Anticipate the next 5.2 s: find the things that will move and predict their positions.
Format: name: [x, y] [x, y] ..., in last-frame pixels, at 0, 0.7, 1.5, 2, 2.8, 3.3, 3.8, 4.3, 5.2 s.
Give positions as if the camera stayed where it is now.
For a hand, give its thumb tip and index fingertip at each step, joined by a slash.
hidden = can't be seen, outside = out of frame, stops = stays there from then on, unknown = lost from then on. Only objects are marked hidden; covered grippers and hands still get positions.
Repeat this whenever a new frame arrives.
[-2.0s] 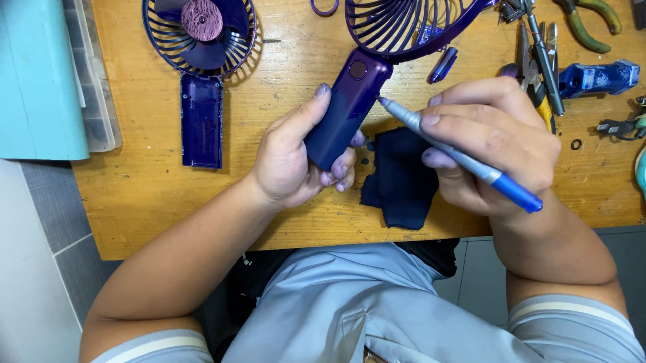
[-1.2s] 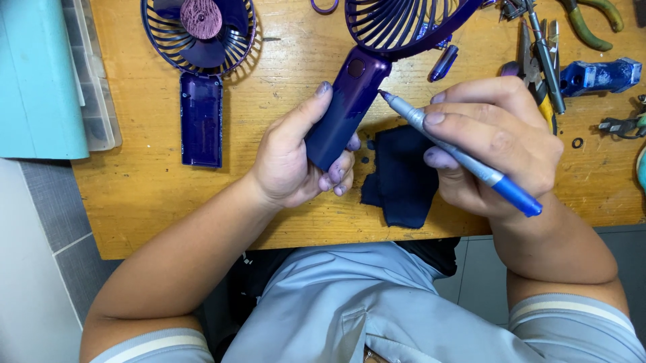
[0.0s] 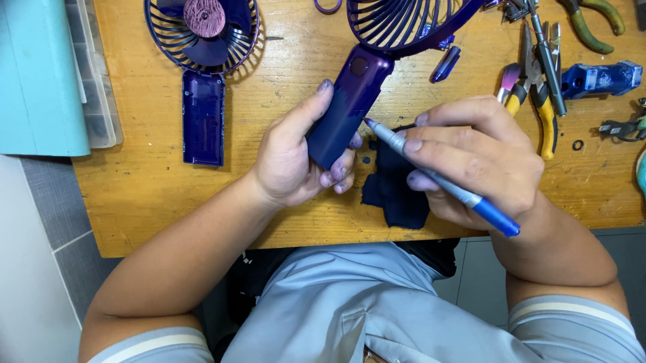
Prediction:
purple fan shell with grille and no blades: [374, 52] [374, 50] [374, 48] [376, 48] [342, 21] [340, 5] [353, 20] [362, 22] [362, 23]
silver and blue marker pen: [441, 177] [438, 179] [434, 183] [443, 175] [390, 139] stops
pink-bristled brush with black handle: [502, 99] [502, 99] [502, 99] [502, 99] [502, 99] [518, 117] [397, 162] [395, 149] [389, 162]
left hand: [323, 84]/[359, 145] [323, 84]/[358, 145] [319, 82]/[357, 139] [319, 82]/[353, 144] [297, 67]/[335, 117] [303, 68]/[348, 92] [328, 86]/[353, 113] [335, 91]/[370, 76] [334, 95]/[369, 77]
right hand: [413, 177]/[406, 148] [408, 183]/[403, 156] [404, 187]/[396, 159] [414, 174]/[408, 148] [484, 136]/[489, 109] [526, 157]/[490, 125] [404, 187]/[416, 161] [393, 172]/[389, 149] [389, 182]/[380, 161]

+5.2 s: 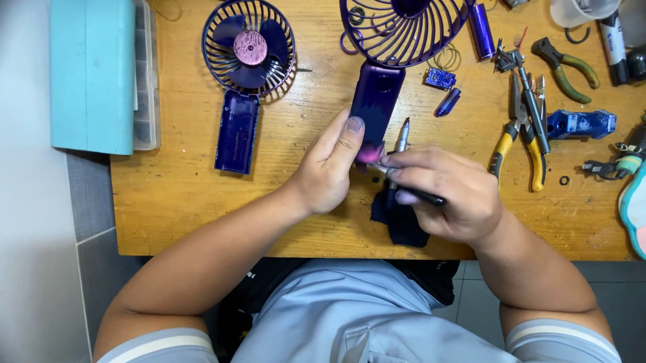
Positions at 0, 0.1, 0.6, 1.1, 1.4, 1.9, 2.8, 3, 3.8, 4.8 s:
purple fan shell with grille and no blades: [384, 67] [385, 63] [383, 67] [374, 54] [383, 52] [395, 72] [408, 72] [403, 65] [409, 80] [391, 59]
pink-bristled brush with black handle: [402, 177] [423, 153] [408, 175] [408, 181] [421, 175] [440, 185] [433, 183] [426, 188] [441, 177] [438, 181]
left hand: [357, 121]/[386, 109] [359, 120]/[387, 126] [353, 124]/[378, 100] [360, 122]/[385, 133] [355, 122]/[389, 136] [370, 169]/[396, 147] [373, 161]/[395, 127] [367, 148]/[394, 121] [378, 157]/[398, 127] [364, 135]/[399, 123]
right hand: [400, 194]/[394, 177] [425, 172]/[426, 154] [406, 198]/[397, 174] [405, 204]/[398, 181] [425, 197]/[415, 176] [443, 203]/[441, 184] [435, 204]/[434, 182] [428, 207]/[426, 187] [441, 196]/[441, 177] [444, 195]/[436, 176]

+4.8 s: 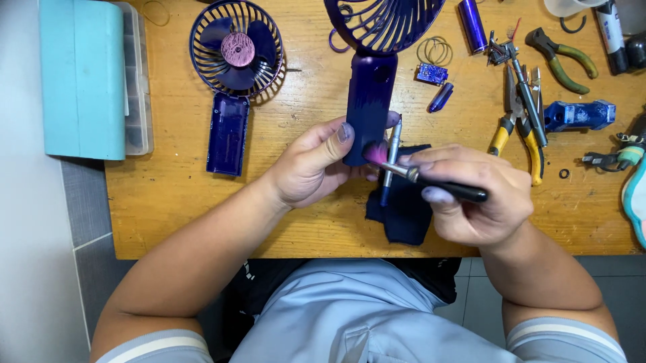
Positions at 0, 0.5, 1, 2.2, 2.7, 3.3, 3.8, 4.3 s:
purple fan shell with grille and no blades: [376, 55] [376, 58] [373, 54] [387, 73] [397, 86] [404, 92] [405, 94] [399, 82]
pink-bristled brush with black handle: [424, 177] [431, 180] [435, 175] [430, 212] [445, 213] [436, 213] [428, 222] [419, 201]
left hand: [351, 133]/[388, 120] [350, 132]/[389, 123] [347, 128]/[385, 142] [332, 133]/[383, 140] [338, 144]/[387, 147] [340, 149]/[389, 154] [342, 149]/[385, 166] [362, 154]/[400, 145]
right hand: [430, 191]/[423, 172] [439, 196]/[433, 175] [443, 193]/[438, 172] [439, 242]/[440, 220] [451, 242]/[453, 215] [430, 223]/[429, 207] [418, 237]/[419, 216] [423, 227]/[421, 202]

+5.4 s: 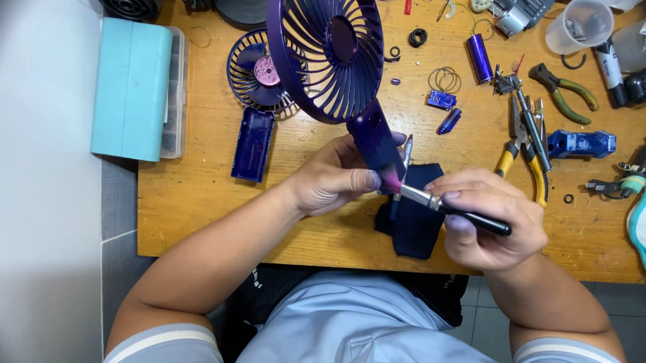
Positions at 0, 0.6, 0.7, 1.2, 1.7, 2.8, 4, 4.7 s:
purple fan shell with grille and no blades: [362, 113] [373, 116] [373, 115] [378, 120] [377, 112] [372, 105] [374, 91] [373, 89]
pink-bristled brush with black handle: [442, 205] [444, 194] [447, 195] [460, 201] [457, 185] [467, 176] [474, 178] [446, 188]
left hand: [374, 180]/[398, 142] [381, 188]/[396, 148] [381, 191]/[394, 149] [382, 186]/[394, 147] [382, 182]/[402, 143] [379, 174]/[403, 144] [373, 161]/[406, 142] [371, 160]/[403, 140]
right hand: [454, 217]/[451, 196] [463, 199]/[450, 183] [465, 193]/[453, 184] [482, 216]/[478, 194] [470, 184]/[465, 173] [469, 182]/[464, 163] [471, 169]/[468, 162] [436, 184]/[434, 177]

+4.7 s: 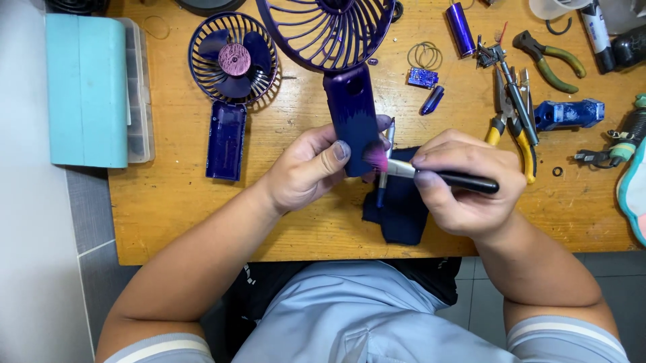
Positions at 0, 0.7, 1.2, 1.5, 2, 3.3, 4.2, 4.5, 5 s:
purple fan shell with grille and no blades: [345, 71] [342, 98] [338, 77] [335, 72] [346, 75] [350, 77] [374, 88] [376, 87] [357, 75]
pink-bristled brush with black handle: [429, 173] [423, 188] [432, 163] [437, 164] [446, 157] [442, 163] [452, 151] [452, 150] [426, 181]
left hand: [349, 149]/[383, 123] [356, 168]/[369, 124] [350, 159]/[374, 124] [342, 153]/[380, 125] [348, 157]/[380, 141] [350, 161]/[387, 134] [365, 163]/[383, 141] [365, 163]/[384, 141] [356, 151]/[380, 123]
right hand: [418, 170]/[416, 162] [411, 189]/[409, 178] [424, 160]/[422, 150] [426, 160]/[424, 150] [441, 157]/[436, 142] [428, 154]/[426, 149] [446, 141]/[446, 132] [446, 136]/[441, 135] [415, 179]/[409, 170]

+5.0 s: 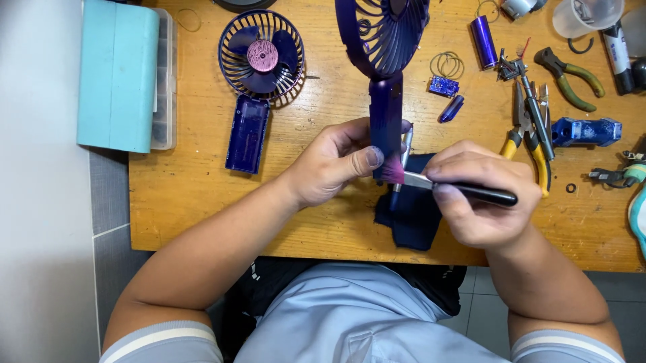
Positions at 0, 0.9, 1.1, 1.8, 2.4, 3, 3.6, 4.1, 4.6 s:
purple fan shell with grille and no blades: [386, 79] [374, 66] [387, 81] [421, 75] [400, 90] [410, 97] [405, 92] [409, 100] [410, 105]
pink-bristled brush with black handle: [448, 187] [450, 208] [475, 176] [445, 204] [444, 180] [430, 167] [426, 173] [429, 164] [438, 166]
left hand: [380, 153]/[403, 128] [369, 149]/[405, 133] [375, 163]/[406, 153] [388, 168]/[398, 145] [396, 161]/[401, 146] [401, 184]/[393, 137] [397, 179]/[393, 131] [397, 182]/[394, 128] [398, 184]/[399, 135]
right hand: [437, 183]/[431, 174] [438, 202]/[436, 190] [474, 174]/[471, 160] [441, 209]/[430, 199] [435, 190]/[442, 165] [422, 178]/[427, 160] [417, 183]/[421, 165] [417, 175]/[420, 158] [429, 180]/[435, 160]

